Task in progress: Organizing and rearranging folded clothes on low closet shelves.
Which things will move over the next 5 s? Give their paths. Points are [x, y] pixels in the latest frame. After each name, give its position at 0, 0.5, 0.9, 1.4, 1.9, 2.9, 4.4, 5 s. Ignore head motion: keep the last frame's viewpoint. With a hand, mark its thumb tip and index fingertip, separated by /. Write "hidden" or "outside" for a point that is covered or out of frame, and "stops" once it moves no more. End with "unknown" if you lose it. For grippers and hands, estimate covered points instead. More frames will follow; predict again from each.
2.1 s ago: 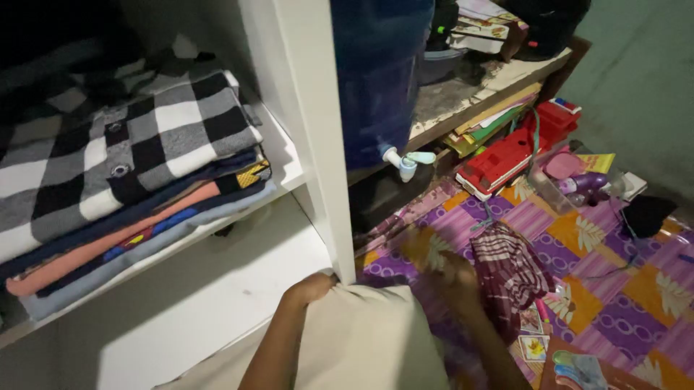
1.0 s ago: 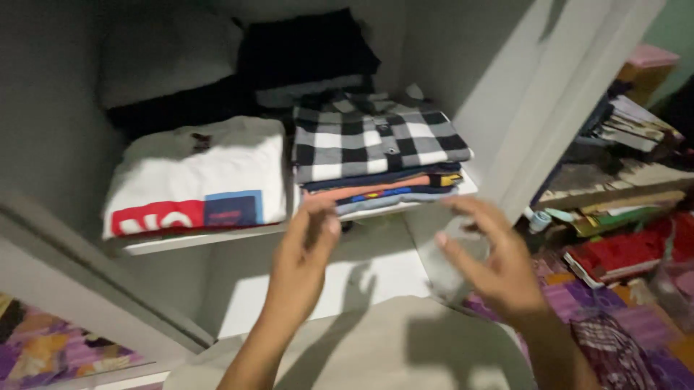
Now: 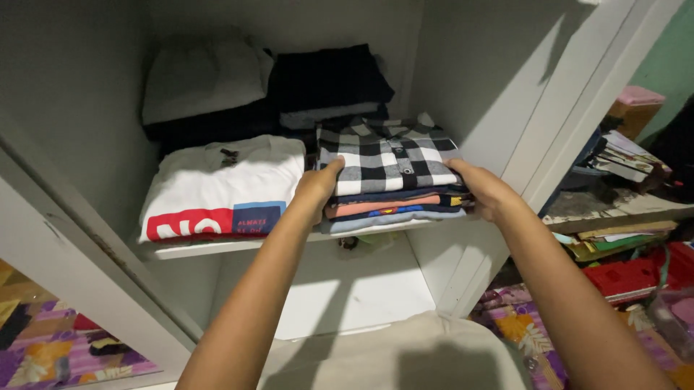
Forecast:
stack of folded shirts with black-and-white checked top: [390, 171] [391, 174] [395, 173] [405, 168] [315, 203] outside outside outside
left hand: [343, 158]/[337, 177] [346, 159]/[349, 173] [349, 160]/[354, 175] [352, 154]/[356, 168] [223, 221]/[244, 218] outside outside outside
right hand: [447, 161]/[439, 179] [442, 162]/[436, 174] [444, 153]/[432, 167] [466, 152]/[451, 159] [398, 178]/[386, 178] outside outside outside

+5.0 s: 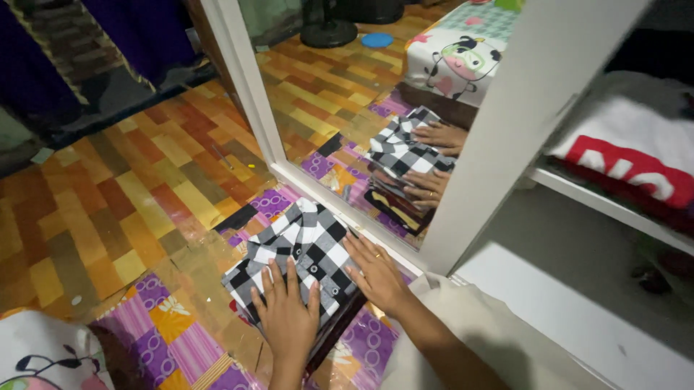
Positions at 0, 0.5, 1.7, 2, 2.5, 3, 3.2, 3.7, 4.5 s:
stack of folded T-shirts with white printed top: [629, 141] [629, 141] [629, 141] [663, 150] [657, 148] [657, 153] [660, 154] [656, 169] [681, 212]
left hand: [315, 283]/[287, 260] [330, 281]/[308, 258] [603, 137]/[562, 101] [595, 134]/[543, 114] [600, 132]/[550, 138] [603, 141]/[544, 148] [607, 131]/[550, 146] [591, 142]/[549, 156] [614, 174]/[597, 185]
right hand: [348, 270]/[345, 239] [394, 274]/[395, 250] outside outside outside outside outside outside outside

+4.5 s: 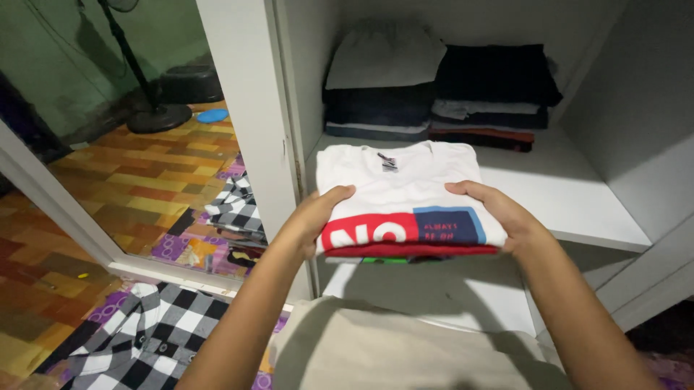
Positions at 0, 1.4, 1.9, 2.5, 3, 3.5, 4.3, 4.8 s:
stack of folded T-shirts with white printed top: [403, 200] [99, 368] [114, 367] [97, 366] [116, 339] [116, 339] [116, 339] hidden
left hand: [352, 190]/[357, 198] outside outside outside [112, 361]/[66, 356] [129, 354]/[81, 347] [364, 202]/[357, 179] [426, 159]/[420, 127]
right hand: [451, 188]/[439, 197] [142, 315]/[147, 313] [150, 314]/[155, 310] [148, 316]/[158, 274] [120, 355]/[118, 308] [185, 323]/[179, 282] [442, 184]/[443, 165] [500, 181]/[515, 181]

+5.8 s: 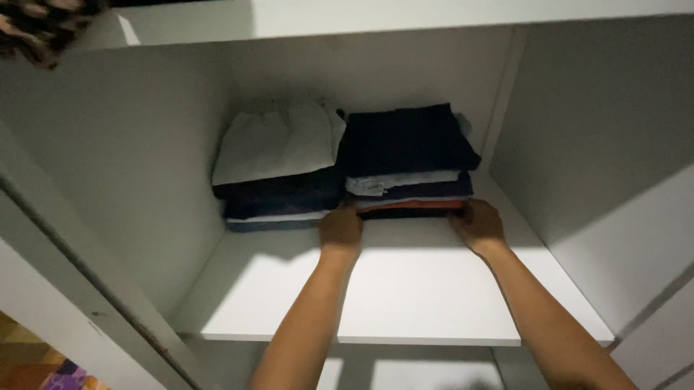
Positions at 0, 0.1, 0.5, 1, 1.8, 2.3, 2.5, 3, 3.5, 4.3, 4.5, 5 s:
stack of folded clothes with navy top: [409, 159] [410, 159] [406, 165] [416, 189] [430, 224] [431, 226] [432, 228] [426, 270] [361, 351] outside outside outside
left hand: [357, 219]/[353, 220] [356, 218]/[352, 221] [355, 223]/[351, 220] [352, 253]/[350, 250] [343, 281]/[343, 276] [370, 202]/[365, 221] [373, 202]/[375, 222] [357, 248]/[372, 259] [266, 347]/[304, 334] unknown
right hand: [449, 218]/[459, 214] [449, 218]/[458, 214] [444, 224]/[459, 223] [463, 256]/[480, 262] [514, 279]/[510, 271] [495, 200]/[481, 221] [490, 206]/[477, 226] [498, 245]/[473, 250] [455, 309]/[442, 303] outside outside outside

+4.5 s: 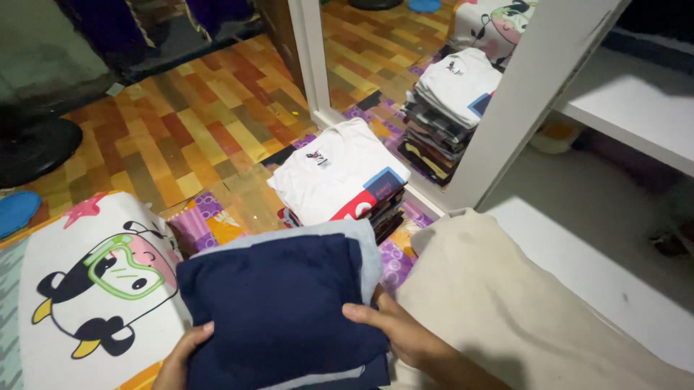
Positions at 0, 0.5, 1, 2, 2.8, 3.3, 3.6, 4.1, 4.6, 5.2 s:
stack of folded clothes with navy top: [282, 309] [356, 302] [615, 379] [579, 385] [661, 384] [661, 384] [661, 384] [661, 384] hidden hidden
stack of folded pants with light grey top: [656, 32] [656, 32] [656, 32] [656, 32] [656, 32] [656, 32] [656, 32] [656, 32] [656, 32] outside
left hand: [209, 328]/[229, 323] [278, 306]/[290, 299] [539, 316]/[533, 297] [529, 330]/[522, 316] [625, 360]/[621, 317] [623, 357]/[617, 312] [632, 354]/[628, 307] [672, 125]/[661, 90] [625, 84]/[593, 46] [603, 72]/[589, 53]
right hand: [349, 309]/[351, 275] [436, 319]/[422, 306] outside outside [625, 362]/[655, 338] [618, 363]/[656, 338] [624, 366]/[659, 338] outside outside outside

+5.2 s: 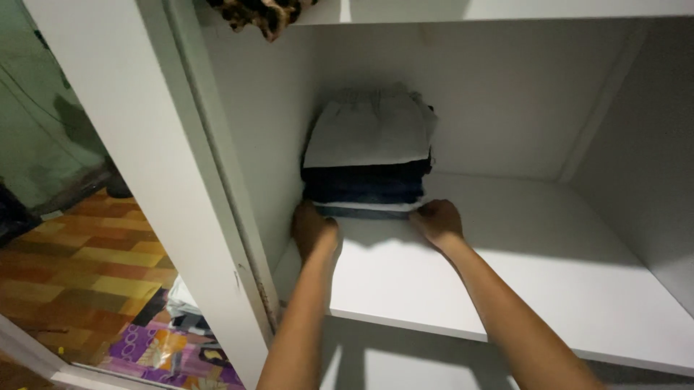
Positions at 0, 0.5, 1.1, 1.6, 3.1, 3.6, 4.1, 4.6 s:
stack of folded pants with light grey top: [367, 152] [385, 157] [542, 200] [668, 246] outside outside outside outside
left hand: [325, 219]/[309, 207] [321, 228]/[316, 211] [391, 260]/[393, 238] [456, 294]/[461, 272] [514, 188]/[492, 199] [517, 205]/[489, 212] [515, 203]/[490, 210] [550, 273]/[517, 269]
right hand: [412, 215]/[418, 221] [418, 229]/[429, 233] [521, 273]/[538, 279] [603, 308]/[624, 313] [675, 208]/[631, 220] [664, 212]/[620, 227] [672, 206]/[636, 221] outside

